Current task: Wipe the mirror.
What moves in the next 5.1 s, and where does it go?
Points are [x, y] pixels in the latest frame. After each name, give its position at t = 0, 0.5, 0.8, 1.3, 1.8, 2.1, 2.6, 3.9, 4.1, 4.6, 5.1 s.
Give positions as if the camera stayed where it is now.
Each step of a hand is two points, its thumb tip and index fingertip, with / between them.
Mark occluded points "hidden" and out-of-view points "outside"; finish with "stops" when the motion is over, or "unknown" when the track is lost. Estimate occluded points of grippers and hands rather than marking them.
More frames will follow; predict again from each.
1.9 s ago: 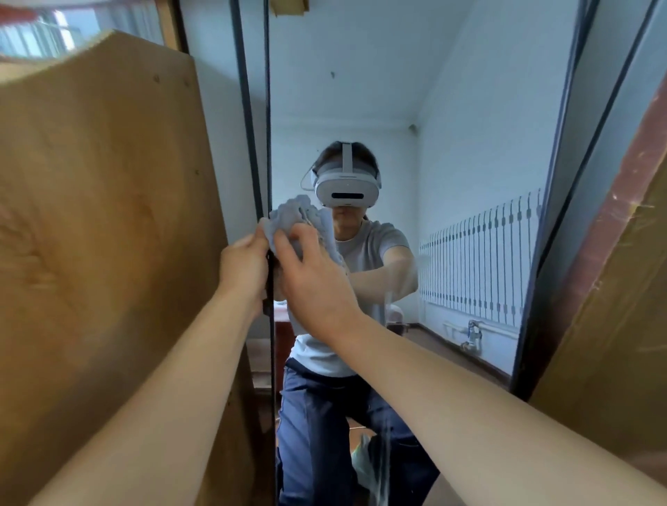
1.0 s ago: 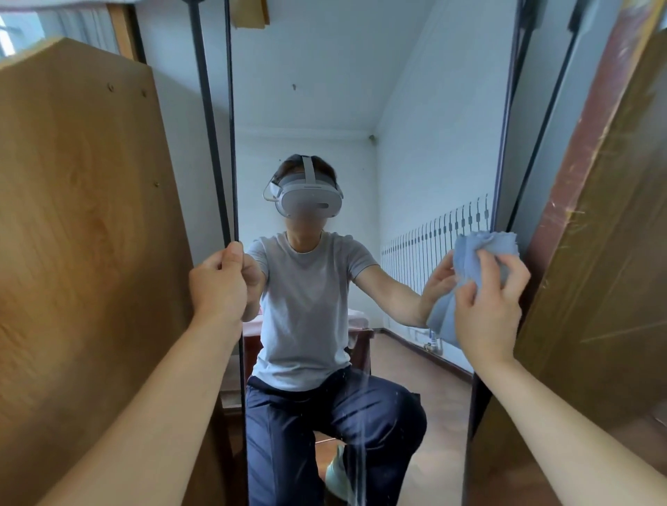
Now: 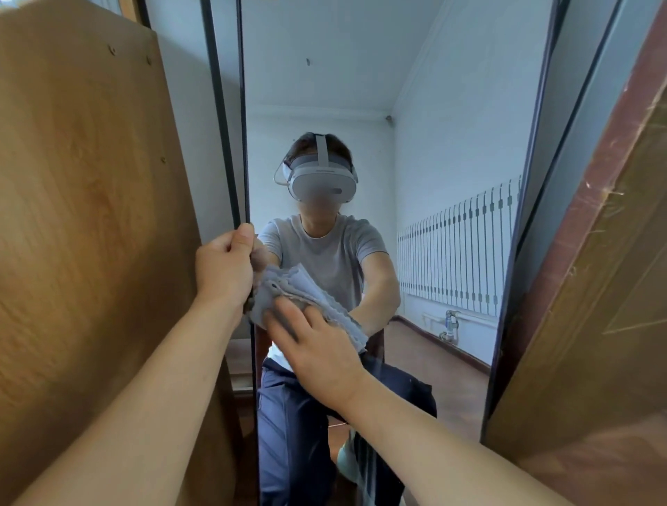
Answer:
light blue cleaning cloth: [303, 305] [485, 289] [483, 321] [310, 317] [354, 337] [465, 338] [413, 369] [418, 381] [479, 397] [381, 403] [303, 400]
left hand: [246, 220]/[265, 245] [244, 220]/[262, 238] [242, 248]/[257, 254] [250, 268]/[271, 293] [247, 287]/[268, 305] [249, 286]/[268, 306] [249, 289]/[265, 307] [247, 344]/[255, 345] [246, 344]/[254, 345] [245, 349]/[252, 351] [254, 377]/[275, 383]
right hand: [289, 332]/[270, 308] [474, 301]/[472, 282] [460, 336]/[472, 310] [294, 351]/[284, 314] [344, 369]/[328, 342] [452, 351]/[455, 331] [394, 391]/[394, 362] [411, 407]/[400, 381] [471, 416]/[473, 390] [366, 429]/[365, 398] [285, 432]/[277, 399]

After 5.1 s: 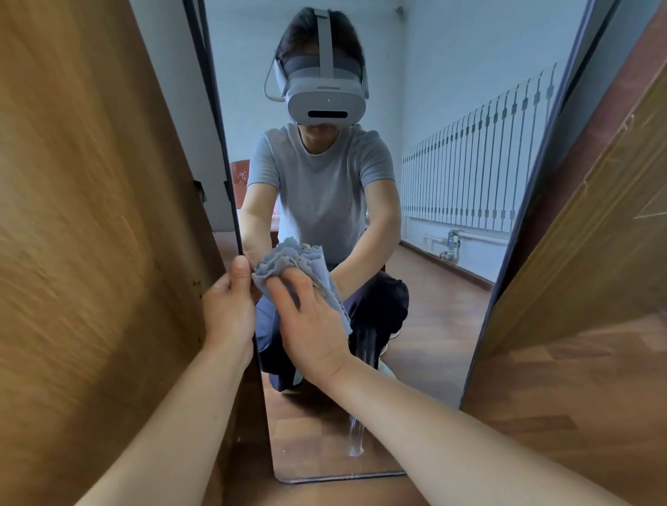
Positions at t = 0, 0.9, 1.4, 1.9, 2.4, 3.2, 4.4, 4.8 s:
light blue cleaning cloth: [297, 275] [345, 284] [451, 287] [423, 312] [291, 314] [360, 317] [445, 358] [345, 349]
left hand: [242, 252]/[266, 260] [246, 287]/[254, 288] [243, 287]/[249, 289] [243, 301]/[248, 303] [246, 311]/[261, 309] [247, 323]/[250, 327] [250, 330]/[250, 334] [251, 346]/[250, 348]
right hand: [279, 306]/[268, 273] [330, 314]/[315, 287] [448, 306]/[441, 283] [417, 335]/[409, 310] [267, 348]/[258, 317] [350, 343]/[334, 330] [438, 377]/[427, 353] [328, 371]/[317, 357]

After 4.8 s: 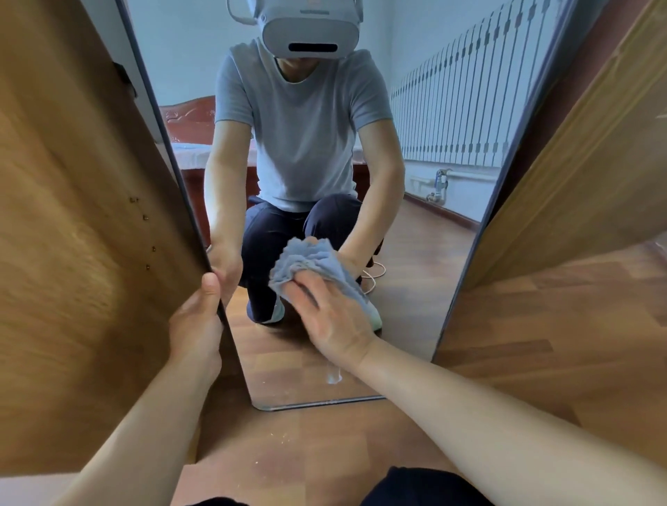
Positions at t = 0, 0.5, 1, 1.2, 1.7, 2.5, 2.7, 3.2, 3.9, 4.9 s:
light blue cleaning cloth: [317, 271] [261, 287] [317, 296] [355, 291] [441, 292] [303, 307] [268, 311] [298, 318] [430, 316] [278, 326]
left hand: [208, 271]/[211, 277] [221, 300]/[231, 294] [215, 293]/[217, 294] [212, 293]/[213, 294] [214, 298]/[211, 298] [223, 307]/[227, 305] [225, 316]/[234, 307] [229, 319]/[233, 311] [227, 322]/[224, 318] [232, 330]/[241, 322]
right hand: [297, 296]/[286, 281] [245, 323]/[227, 306] [300, 313]/[291, 314] [343, 307]/[333, 309] [438, 304]/[424, 302] [286, 327]/[275, 321] [251, 340]/[236, 330] [282, 339]/[273, 340] [425, 332]/[411, 327] [258, 351]/[247, 345]

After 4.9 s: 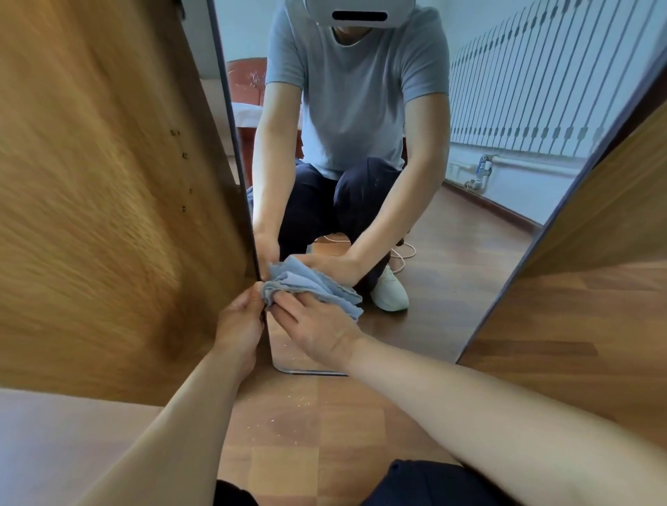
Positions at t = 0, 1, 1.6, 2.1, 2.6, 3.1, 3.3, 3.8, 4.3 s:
light blue cleaning cloth: [310, 287] [426, 306] [439, 323] [322, 315] [302, 322] [364, 328] [405, 330] [462, 337] [443, 350]
left hand: [262, 285]/[271, 279] [260, 294]/[261, 292] [261, 294]/[258, 295] [264, 302]/[280, 308] [260, 306]/[266, 306] [264, 310]/[262, 308] [264, 311]/[261, 310] [266, 315]/[266, 314] [271, 327]/[270, 336]
right hand: [287, 310]/[276, 303] [422, 324]/[398, 318] [431, 347]/[413, 336] [310, 355]/[291, 339] [286, 360]/[272, 346] [354, 354]/[337, 345] [399, 351]/[382, 347] [466, 365]/[444, 350] [443, 376]/[425, 362]

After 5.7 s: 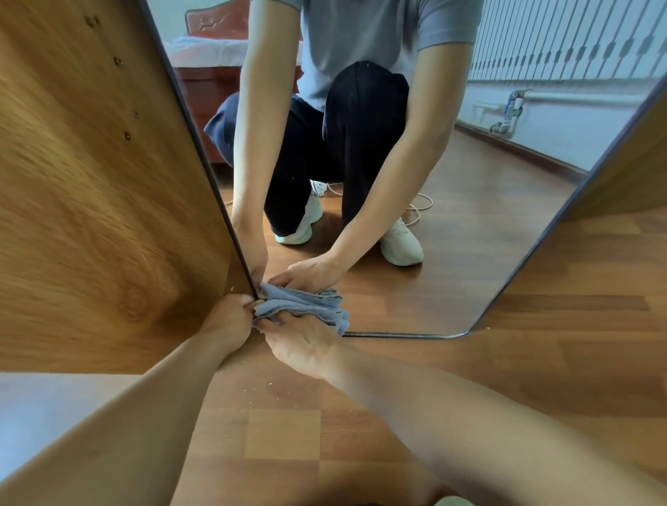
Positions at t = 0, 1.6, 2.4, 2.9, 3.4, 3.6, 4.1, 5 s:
light blue cleaning cloth: [302, 308] [423, 329] [301, 325] [260, 331] [236, 364] [241, 370] [176, 353] hidden
left hand: [253, 302]/[266, 306] [262, 327]/[263, 309] unknown
right hand: [274, 345]/[261, 326] [416, 359]/[400, 347] [274, 345]/[261, 331] [252, 335]/[254, 324] [254, 339]/[241, 320] [268, 348]/[232, 319] [217, 308]/[215, 300] unknown

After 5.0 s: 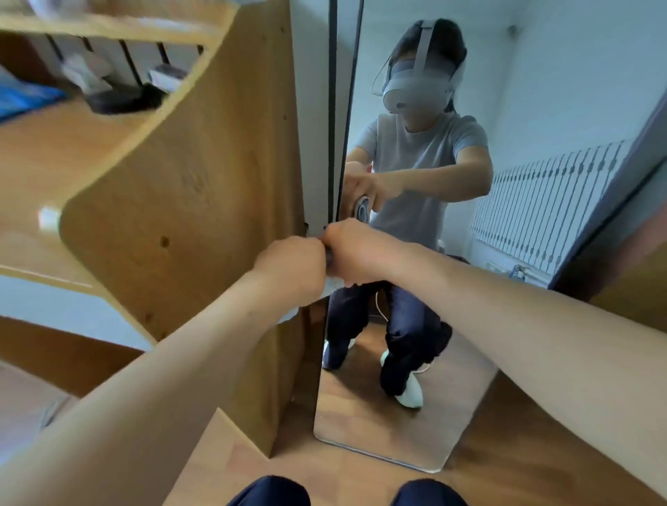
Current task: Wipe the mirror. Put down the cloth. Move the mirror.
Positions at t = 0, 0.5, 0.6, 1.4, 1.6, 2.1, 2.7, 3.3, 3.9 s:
light blue cleaning cloth: [321, 284] outside outside hidden outside [71, 161] [3, 49] hidden hidden
left hand: [308, 264]/[313, 265] outside/[265, 29] outside outside outside [62, 225]/[116, 228] outside outside outside
right hand: [331, 262]/[335, 263] [297, 50]/[293, 54] outside outside [15, 8]/[55, 64] [137, 160]/[162, 177] outside unknown

